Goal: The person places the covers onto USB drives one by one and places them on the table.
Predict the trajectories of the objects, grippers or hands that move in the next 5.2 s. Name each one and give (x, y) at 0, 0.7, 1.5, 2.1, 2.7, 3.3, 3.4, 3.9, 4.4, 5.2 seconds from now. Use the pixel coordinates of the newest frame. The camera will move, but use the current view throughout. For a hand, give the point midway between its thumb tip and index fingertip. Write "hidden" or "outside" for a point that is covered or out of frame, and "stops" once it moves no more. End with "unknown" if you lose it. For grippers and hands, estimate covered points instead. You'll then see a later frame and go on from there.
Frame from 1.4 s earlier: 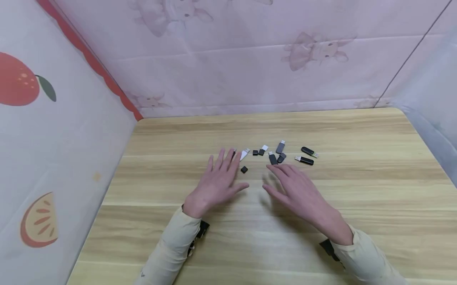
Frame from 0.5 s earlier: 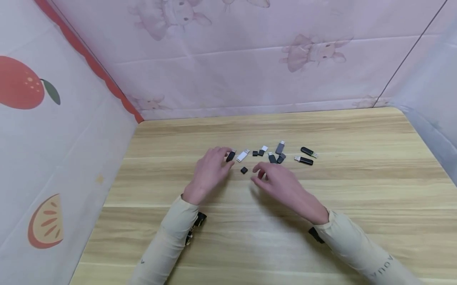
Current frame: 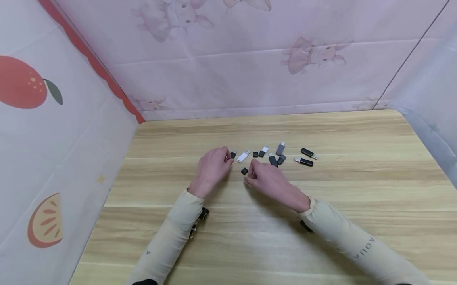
black USB drive: (231, 156) (231, 156) (231, 156) (229, 156) (229, 154) (238, 163) (241, 165) (248, 173) (251, 174) (253, 174)
black USB cap: (244, 171) (245, 171) (245, 170) (246, 170) (249, 166) (253, 166) (255, 166) (261, 171) stops
left hand: (228, 160) (227, 160) (225, 159) (222, 160) (223, 157) (230, 166) (232, 168) (239, 176) (242, 176) (245, 177)
right hand: (244, 177) (240, 173) (241, 171) (243, 172) (245, 169) (250, 168) (251, 168) (258, 173) (259, 176) (259, 177)

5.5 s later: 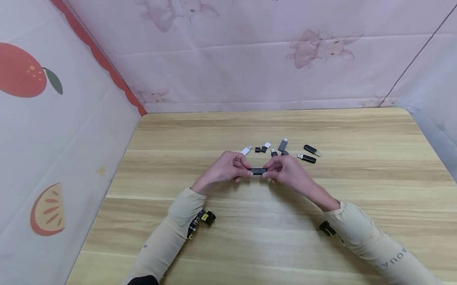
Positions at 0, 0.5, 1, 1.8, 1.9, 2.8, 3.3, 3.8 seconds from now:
black USB drive: (256, 171) (256, 173) (258, 179) (257, 187) stops
black USB cap: (264, 170) (264, 173) (265, 180) (265, 187) stops
left hand: (247, 173) (247, 174) (249, 180) (249, 187) (249, 188) (250, 188) (250, 186) (245, 174)
right hand: (261, 174) (262, 176) (262, 182) (261, 189) (261, 189) (260, 189) (261, 181) (266, 170)

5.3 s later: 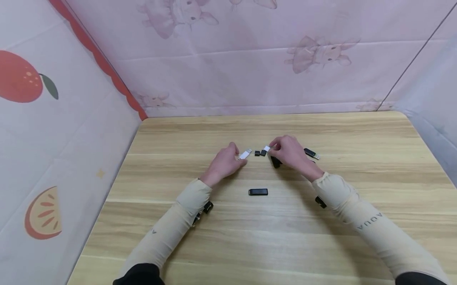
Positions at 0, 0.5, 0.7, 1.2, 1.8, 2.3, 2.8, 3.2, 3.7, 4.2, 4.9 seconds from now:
white USB drive: (245, 155) (245, 155) (244, 155) (244, 155) (243, 153) (244, 154) (248, 157) (250, 159) (253, 162) (253, 165) (255, 167)
white USB cap: (267, 148) (267, 148) (266, 148) (267, 148) (268, 146) (267, 150) (264, 157) (265, 158) (264, 162) (263, 164) (263, 166)
left hand: (240, 158) (240, 158) (240, 158) (239, 158) (237, 157) (238, 156) (241, 159) (243, 161) (246, 163) (246, 166) (248, 168)
right hand: (266, 150) (265, 149) (264, 149) (264, 149) (264, 148) (263, 151) (261, 158) (262, 159) (262, 163) (261, 166) (261, 168)

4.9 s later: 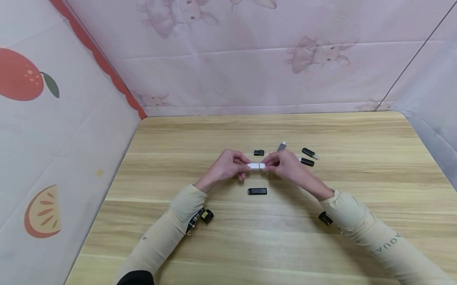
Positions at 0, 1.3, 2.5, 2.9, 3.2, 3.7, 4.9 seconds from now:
white USB drive: (254, 166) (255, 173) (255, 180) stops
white USB cap: (262, 165) (263, 173) (263, 180) stops
left hand: (247, 167) (248, 175) (247, 181) (248, 181) (247, 177) (247, 161) (261, 152)
right hand: (260, 168) (261, 175) (260, 181) (260, 181) (261, 181) (264, 173) (272, 166)

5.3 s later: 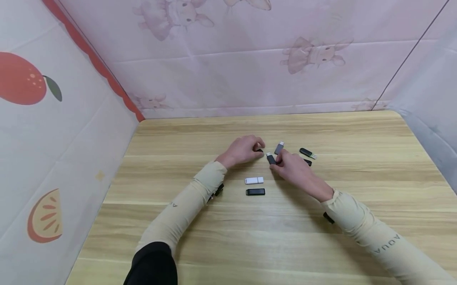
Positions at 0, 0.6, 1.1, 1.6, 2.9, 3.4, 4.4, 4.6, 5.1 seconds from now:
dark gray USB drive: (271, 159) (271, 160) (271, 161) (271, 161) (267, 159) (264, 159) (261, 161) stops
dark gray USB cap: (259, 151) (259, 152) (259, 152) (259, 153) (251, 153) (249, 156) (249, 160) stops
left hand: (261, 150) (256, 150) (256, 148) (257, 154) (249, 155) (246, 157) (246, 162) stops
right hand: (271, 166) (271, 165) (271, 165) (271, 165) (268, 162) (266, 162) (263, 163) stops

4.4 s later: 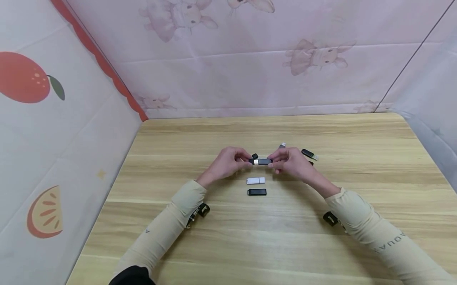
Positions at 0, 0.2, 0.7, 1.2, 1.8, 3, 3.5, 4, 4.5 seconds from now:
dark gray USB drive: (264, 162) (263, 162) (263, 162) (262, 162) (263, 163) (260, 165) (259, 168) stops
dark gray USB cap: (251, 161) (253, 161) (254, 161) (253, 161) (254, 162) (252, 165) (250, 168) stops
right hand: (265, 163) (264, 163) (263, 164) (263, 164) (263, 164) (260, 167) (259, 169) stops

